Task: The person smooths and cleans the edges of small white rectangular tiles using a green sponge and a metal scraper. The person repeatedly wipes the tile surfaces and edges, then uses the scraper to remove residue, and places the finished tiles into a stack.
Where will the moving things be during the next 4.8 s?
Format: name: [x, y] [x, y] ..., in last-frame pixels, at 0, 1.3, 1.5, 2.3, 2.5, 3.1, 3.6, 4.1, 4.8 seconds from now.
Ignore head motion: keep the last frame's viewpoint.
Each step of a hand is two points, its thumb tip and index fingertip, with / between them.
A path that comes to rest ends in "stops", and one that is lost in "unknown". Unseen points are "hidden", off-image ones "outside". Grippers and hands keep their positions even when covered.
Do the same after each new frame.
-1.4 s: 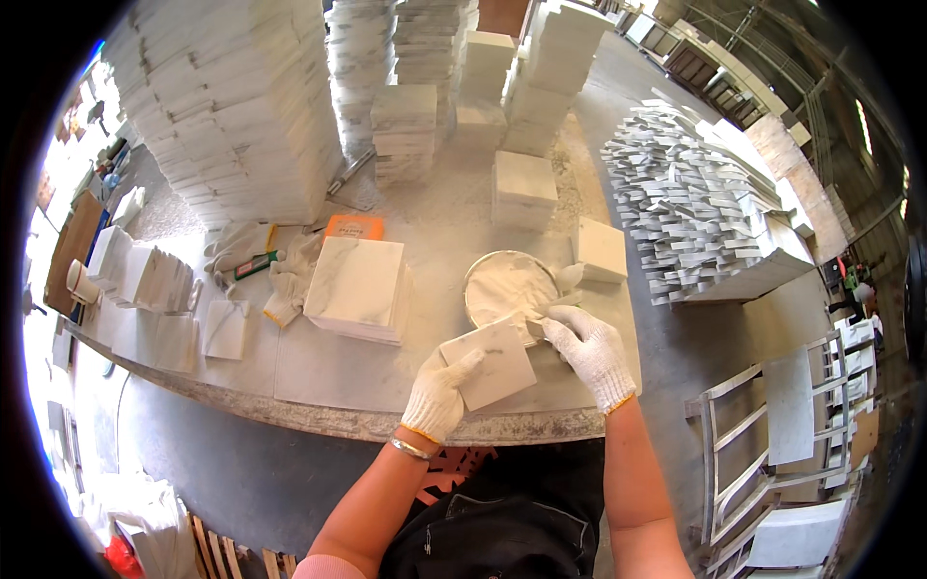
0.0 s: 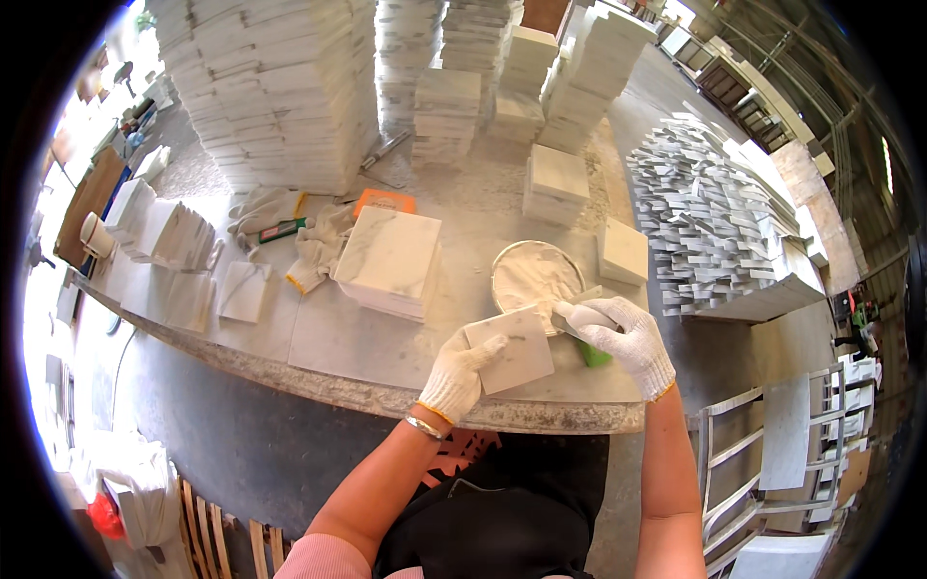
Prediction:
small translucent glue bottle: [584, 317] [580, 319] [579, 318] [631, 267] [606, 262] [590, 270] stops
right hand: [588, 331]/[582, 308] [583, 331]/[572, 314] [583, 331]/[572, 313] [629, 274]/[632, 259] [606, 269]/[611, 257] [608, 273]/[609, 260] [569, 339]/[581, 325] [589, 320]/[585, 313] [585, 316]/[576, 309]

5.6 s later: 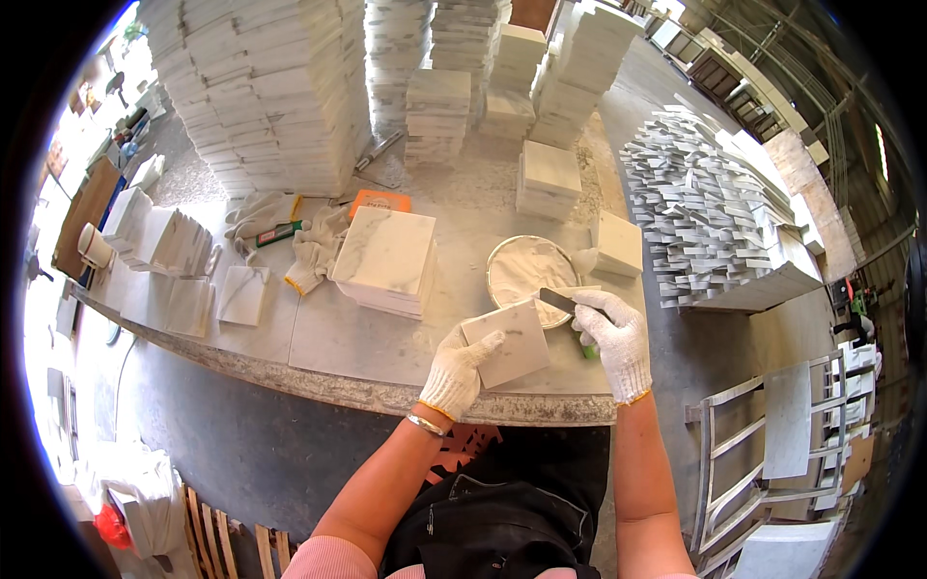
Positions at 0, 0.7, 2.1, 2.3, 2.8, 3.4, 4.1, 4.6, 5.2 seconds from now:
flat metal scraper blade: [559, 301] [554, 303] [569, 319] [569, 320] [564, 318] [560, 317] [559, 317] [568, 320] [567, 320]
small translucent glue bottle: [585, 262] [585, 262] [589, 259] [608, 262] [584, 305] [574, 307] [573, 307] [587, 293] [590, 260]
right hand: [582, 311]/[576, 298] [581, 312]/[574, 301] [589, 263]/[593, 255] [608, 266]/[607, 251] [585, 321]/[578, 295] [575, 321]/[571, 298] [576, 321]/[572, 298] [588, 302]/[581, 288] [594, 265]/[599, 253]

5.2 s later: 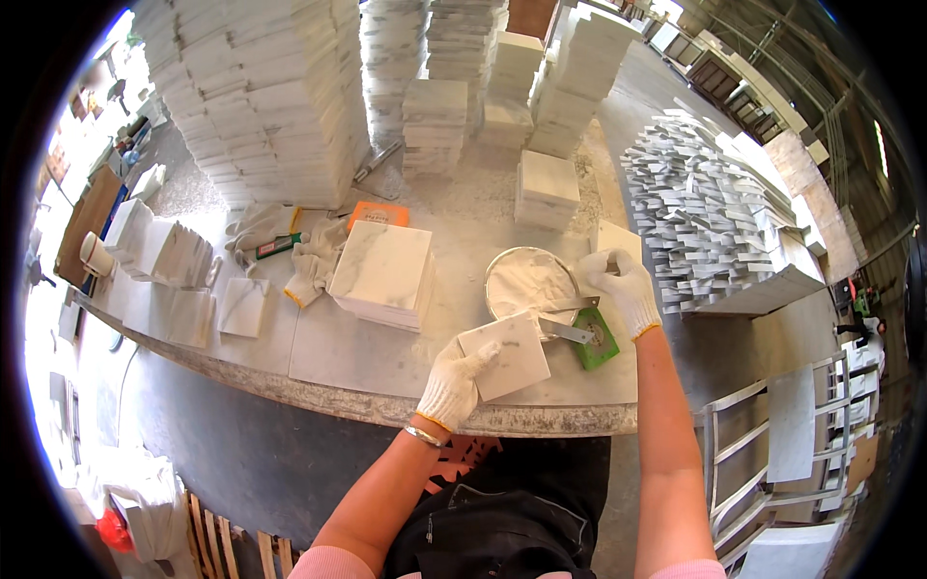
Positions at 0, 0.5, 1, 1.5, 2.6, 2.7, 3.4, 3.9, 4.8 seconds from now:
white square marble tile: [504, 356] [506, 356] [503, 354] [491, 344] [527, 350] [532, 365] [613, 380] [623, 387] [623, 386]
flat metal scraper blade: [566, 331] [566, 331] [552, 316] [561, 315] [627, 377] [625, 386] [642, 447] [651, 413] [643, 406]
left hand: [493, 345]/[495, 332] [492, 345]/[495, 331] [493, 339]/[494, 325] [487, 327]/[489, 313] [536, 337]/[532, 327] [543, 356]/[539, 344] [632, 375]/[627, 356] [617, 413]/[627, 374] [607, 412]/[631, 364]
right hand: [594, 275]/[599, 263] [612, 280]/[614, 266] [560, 327]/[563, 319] [572, 316]/[565, 312] [635, 390]/[643, 373] [634, 398]/[641, 383] [650, 453]/[650, 440] [655, 427]/[658, 409] [647, 426]/[651, 404]

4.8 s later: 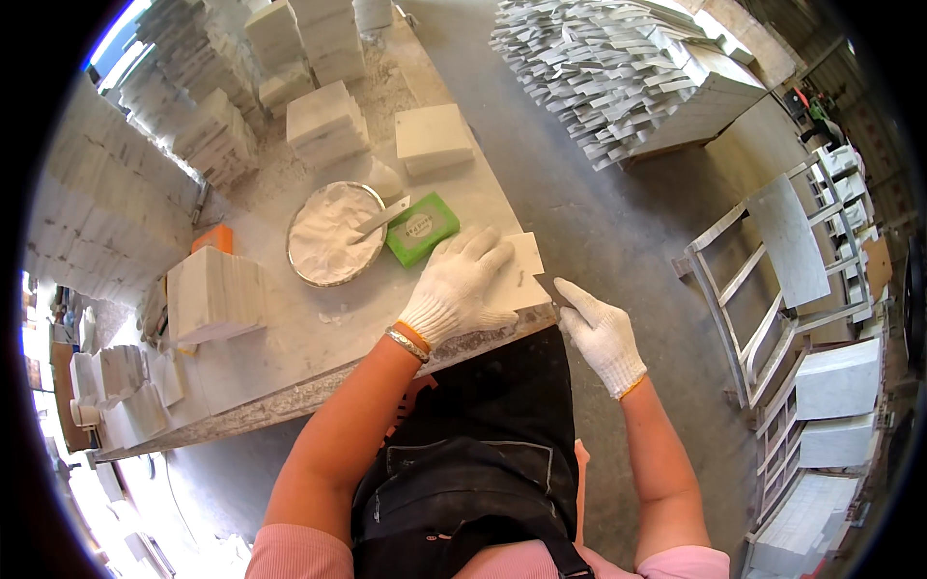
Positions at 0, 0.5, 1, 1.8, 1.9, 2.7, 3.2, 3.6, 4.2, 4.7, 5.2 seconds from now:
white square marble tile: [510, 276] [510, 276] [511, 276] [508, 276] [509, 275] [511, 275] [509, 272] [510, 272] [504, 272] [492, 273] [491, 273]
flat metal scraper blade: [552, 289] [506, 295] [544, 279] [543, 281] [544, 281] [553, 277] [538, 277] [541, 273] [580, 278] [534, 295] [579, 297]
left hand: [506, 314]/[507, 247] [506, 310]/[506, 248] [508, 312]/[508, 248] [506, 315]/[506, 248] [507, 315]/[507, 248] [507, 312]/[509, 247] [507, 310]/[508, 247] [506, 309]/[507, 248] [500, 314]/[495, 250] [491, 317]/[483, 249] [492, 314]/[481, 246]
right hand: [567, 311]/[562, 283] [527, 315]/[520, 286] [564, 297]/[557, 273] [560, 302]/[553, 278] [560, 303]/[552, 279] [567, 292]/[562, 271] [556, 298]/[548, 276] [557, 293]/[548, 274] [584, 304]/[582, 286] [555, 321]/[551, 304] [590, 320]/[587, 311]

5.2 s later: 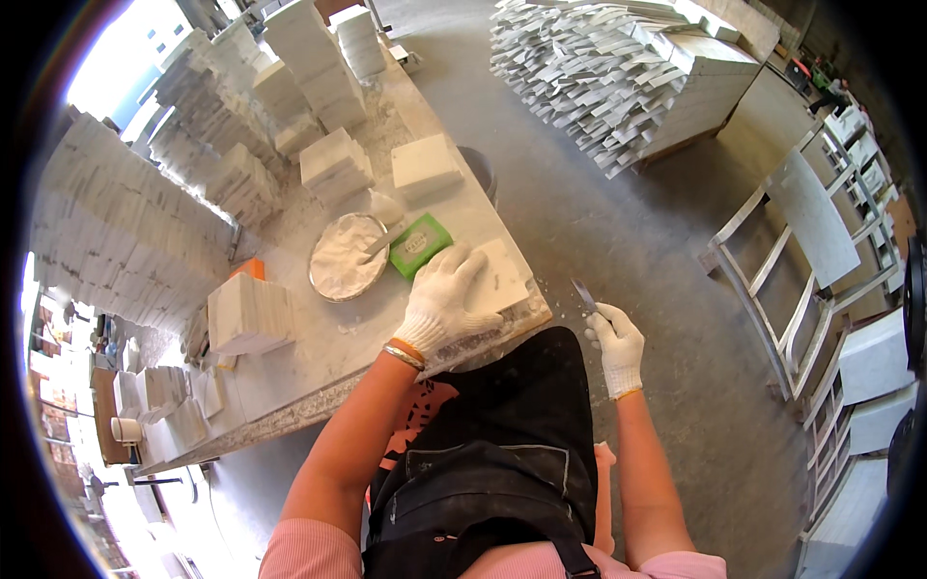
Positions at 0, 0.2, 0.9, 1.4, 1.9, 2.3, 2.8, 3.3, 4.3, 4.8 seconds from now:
white square marble tile: [490, 281] [479, 281] [454, 300] [452, 313] [416, 302] [420, 309] [423, 307] [424, 307] [418, 309] [427, 304]
flat metal scraper blade: [584, 297] [564, 298] [512, 294] [495, 289] [483, 276] [443, 282] [409, 316] [408, 313] [423, 293] [442, 286]
left hand: [494, 319]/[478, 257] [490, 319]/[466, 263] [471, 331]/[438, 275] [451, 311]/[419, 271] [395, 302]/[398, 286] [421, 321]/[412, 301] stops
right hand: [596, 318]/[594, 310] [584, 314]/[582, 309] [532, 308]/[529, 311] [506, 312]/[500, 313] [492, 302]/[485, 297] [470, 286]/[452, 271] [443, 299]/[410, 294] [439, 298]/[412, 292] [449, 303]/[438, 283] [462, 303]/[454, 280]

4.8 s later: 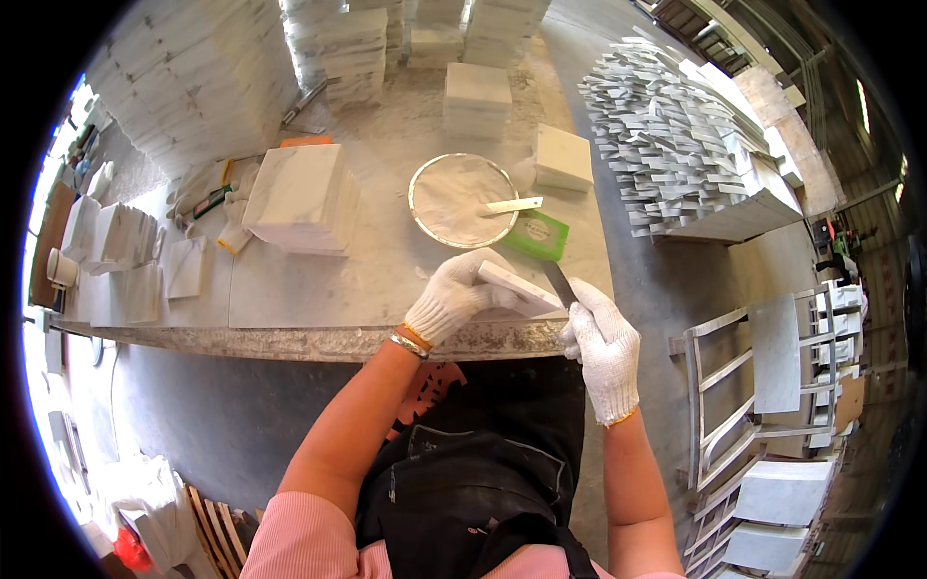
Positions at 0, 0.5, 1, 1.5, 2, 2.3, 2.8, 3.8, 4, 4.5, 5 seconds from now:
flat metal scraper blade: [559, 284] [557, 284] [511, 276] [553, 281] [536, 300] [513, 291] [524, 298] [533, 301] [518, 292] [531, 295] [536, 281]
right hand: [576, 309]/[572, 284] [573, 311]/[571, 285] [528, 309]/[528, 281] [585, 289]/[573, 271] [575, 301]/[548, 284] [559, 289]/[527, 275] [567, 294]/[535, 279] [579, 297]/[545, 279] [571, 292]/[536, 273] [566, 300]/[550, 282] [565, 302]/[557, 276]

